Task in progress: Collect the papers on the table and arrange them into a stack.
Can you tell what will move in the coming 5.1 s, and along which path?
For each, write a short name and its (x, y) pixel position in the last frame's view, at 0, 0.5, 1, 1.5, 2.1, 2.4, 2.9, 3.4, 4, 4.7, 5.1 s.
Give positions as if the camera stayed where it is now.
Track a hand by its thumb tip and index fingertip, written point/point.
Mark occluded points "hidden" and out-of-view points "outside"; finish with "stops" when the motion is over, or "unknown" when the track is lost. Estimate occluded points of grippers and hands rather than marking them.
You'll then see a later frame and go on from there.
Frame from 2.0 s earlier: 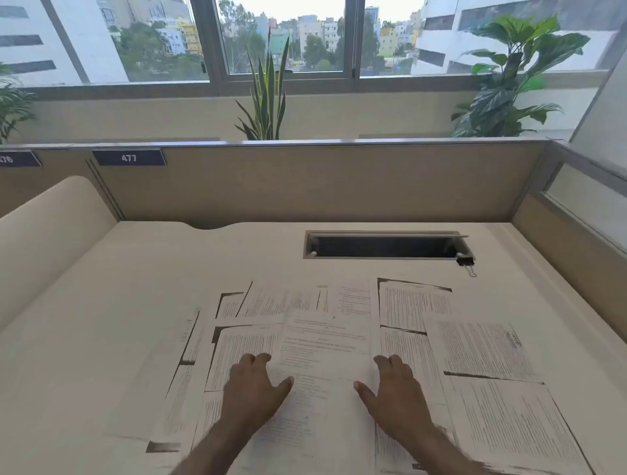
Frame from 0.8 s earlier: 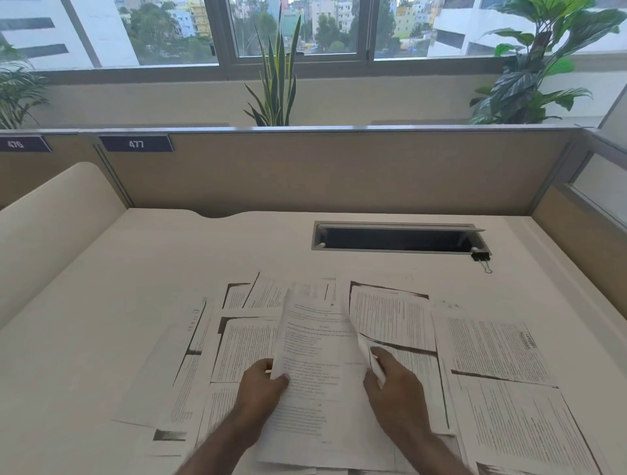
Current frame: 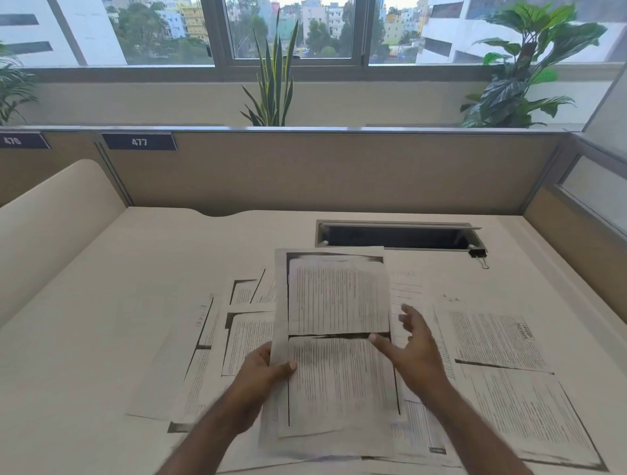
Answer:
stack of printed papers: (333, 348) (308, 307) (294, 337) (277, 362) (268, 380) (273, 356) (280, 346) (284, 318) (317, 298) (336, 334) (332, 331)
left hand: (295, 367)/(300, 353) (267, 322)/(268, 304) (263, 363)/(258, 345) (235, 359)/(234, 349) (234, 374)/(216, 349) (241, 349)/(242, 334) (253, 333)/(237, 321) (253, 327)/(246, 317) (281, 325)/(281, 300) (304, 336)/(303, 319) (295, 348)/(293, 337)
right hand: (371, 336)/(396, 307) (349, 316)/(347, 305) (325, 354)/(323, 348) (305, 368)/(308, 348) (294, 391)/(300, 364) (298, 370)/(302, 354) (306, 354)/(311, 339) (315, 340)/(332, 323) (345, 325)/(344, 306) (361, 343)/(361, 326) (355, 358)/(352, 344)

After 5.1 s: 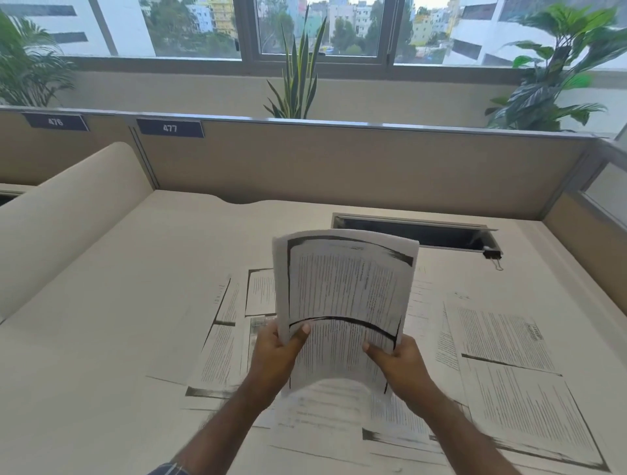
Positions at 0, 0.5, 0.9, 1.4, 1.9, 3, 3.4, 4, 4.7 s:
stack of printed papers: (343, 311) (304, 321) (293, 334) (292, 337) (310, 313) (458, 281) (431, 305) (394, 332) (394, 310)
left hand: (307, 324)/(305, 314) (276, 318)/(265, 301) (268, 332)/(254, 304) (267, 331)/(259, 309) (281, 319)/(259, 298) (408, 293)/(413, 278) (400, 322)/(394, 310) (361, 326)/(349, 312) (366, 317)/(361, 301)
right hand: (363, 339)/(361, 326) (334, 316)/(326, 302) (324, 331)/(317, 318) (312, 333)/(321, 316) (323, 316)/(319, 298) (484, 303)/(490, 291) (456, 327)/(455, 316) (419, 339)/(416, 322) (417, 327)/(419, 316)

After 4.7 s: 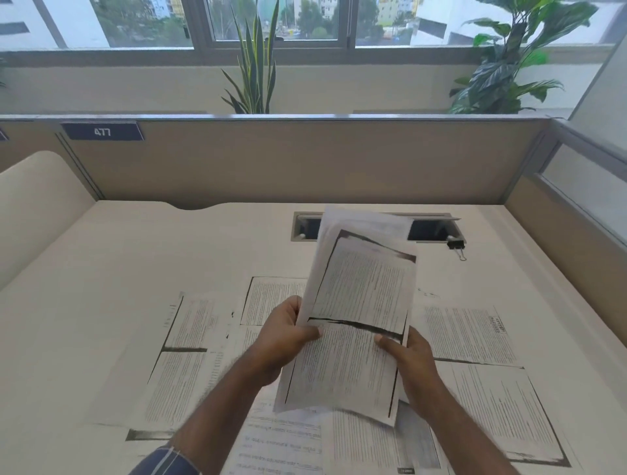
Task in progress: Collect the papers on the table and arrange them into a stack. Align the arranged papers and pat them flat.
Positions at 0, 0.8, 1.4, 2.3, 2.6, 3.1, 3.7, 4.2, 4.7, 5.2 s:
stack of printed papers: (351, 321) (363, 308) (364, 335) (497, 324) (510, 327) (497, 325) (487, 330) (463, 334) (446, 334) (489, 308)
printed sheet with corner note: (480, 372) (480, 372) (480, 372) (495, 443) (487, 438) (424, 407) (428, 413) (382, 295) hidden hidden
left hand: (320, 335)/(316, 316) (322, 319)/(325, 293) (324, 317)/(325, 313) (412, 370)/(388, 329) (433, 385)/(396, 335) (408, 350)/(381, 333) (393, 343)/(392, 345) (415, 343)/(406, 327) (390, 318)/(412, 319) (428, 351)/(402, 328)
right hand: (377, 338)/(379, 324) (397, 320)/(401, 298) (413, 338)/(406, 325) (545, 335)/(540, 319) (557, 336)/(551, 320) (542, 330)/(533, 314) (531, 334)/(524, 321) (506, 339)/(499, 326) (489, 335)/(486, 317) (530, 321)/(525, 303)

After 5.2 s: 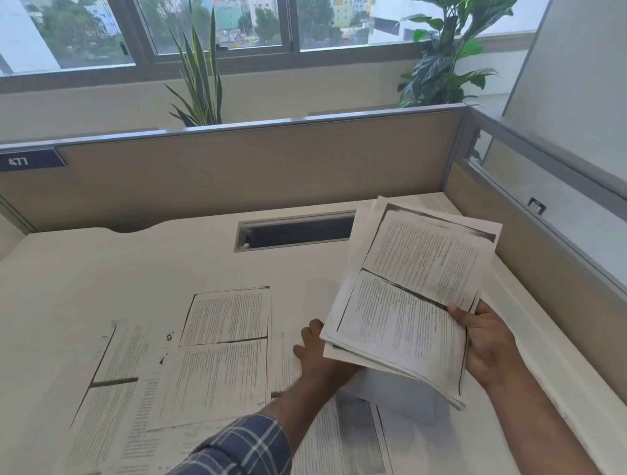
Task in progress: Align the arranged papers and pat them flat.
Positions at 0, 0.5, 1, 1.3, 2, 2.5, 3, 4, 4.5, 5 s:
stack of printed papers: (411, 297) (401, 305) (356, 325) (310, 354) (286, 337) (236, 325) (237, 337) (214, 359) (211, 350) (225, 327)
two-page photocopied sheet: (220, 351) (220, 351) (220, 351) (220, 351) (220, 351) hidden hidden (254, 307) hidden hidden
left hand: (359, 347)/(338, 327) (332, 344)/(328, 339) (299, 342)/(294, 324) (256, 320)/(275, 335) (221, 380)/(245, 348) (191, 351)/(194, 317) (191, 354)/(196, 341) (176, 363)/(169, 358) (171, 372)/(180, 343) (182, 350)/(187, 326)
right hand: (446, 305)/(444, 288) (438, 313)/(436, 294) (398, 326)/(393, 308) (346, 345)/(341, 332) (319, 335)/(321, 311) (271, 328)/(270, 305) (266, 354)/(264, 342) (239, 361)/(253, 337) (242, 356)/(244, 341) (267, 338)/(281, 313)

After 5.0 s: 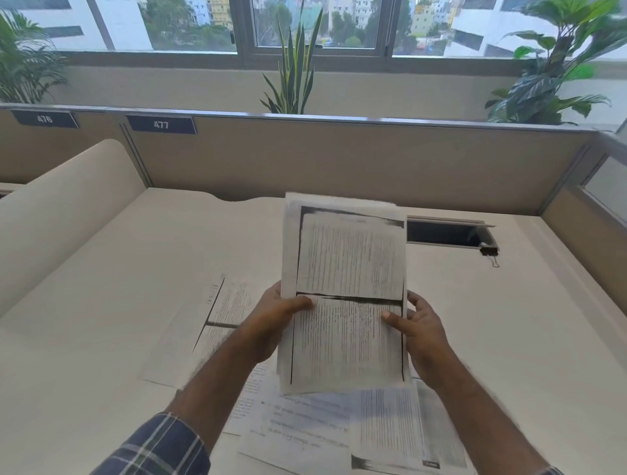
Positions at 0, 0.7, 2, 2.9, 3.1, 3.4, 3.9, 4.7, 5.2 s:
stack of printed papers: (345, 297) (401, 372) (385, 303) (392, 313) (391, 312) (389, 311) (382, 311) (370, 305) (379, 288)
handwritten sheet: (299, 429) (299, 429) (299, 429) (312, 404) (309, 396) (283, 367) (284, 366) hidden hidden
printed sheet with gray patch: (402, 416) outside hidden hidden hidden hidden hidden hidden hidden
left hand: (313, 307)/(314, 288) (367, 360)/(355, 343) (353, 302)/(352, 281) (320, 376)/(283, 333) (305, 358)/(276, 325) (266, 332)/(249, 325) (274, 330)/(257, 310) (336, 310)/(341, 290) (327, 297)/(337, 278)
right hand: (381, 315)/(392, 297) (434, 372)/(439, 361) (415, 316)/(420, 293) (423, 318)/(420, 304) (421, 317)/(419, 302) (418, 317)/(417, 301) (414, 315)/(412, 300) (406, 310)/(402, 294) (408, 306)/(409, 287)

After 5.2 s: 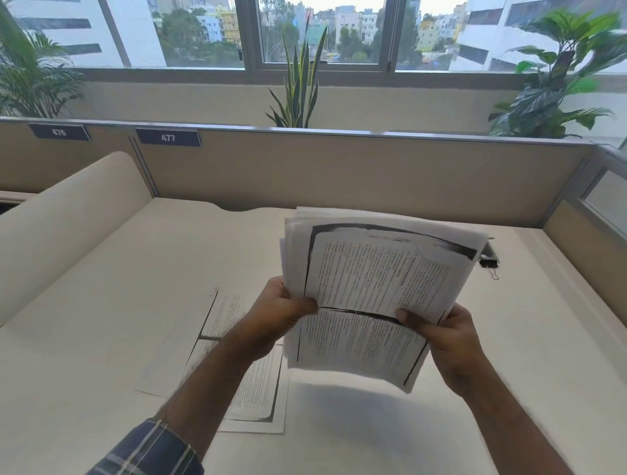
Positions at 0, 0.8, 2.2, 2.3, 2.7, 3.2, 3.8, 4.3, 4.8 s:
stack of printed papers: (370, 299) (358, 316) (343, 314) (341, 314) (348, 310) (335, 332) (371, 309) (362, 324) (369, 324)
black-edged photocopied sheet: (245, 367) (245, 367) (232, 349) (233, 347) (249, 340) (313, 426) hidden hidden hidden
left hand: (318, 307)/(329, 288) (324, 326)/(325, 313) (225, 343)/(183, 323) (226, 340)/(190, 329) (233, 331)/(234, 321) (298, 327)/(302, 317) (315, 330)/(330, 313) (326, 315)/(330, 296) (335, 327)/(337, 313)
right hand: (399, 317)/(401, 298) (380, 335)/(381, 322) (365, 350)/(364, 333) (364, 350)/(363, 333) (369, 346)/(369, 330) (363, 352)/(362, 335) (400, 329)/(400, 300) (389, 329)/(393, 310) (391, 337)/(396, 324)

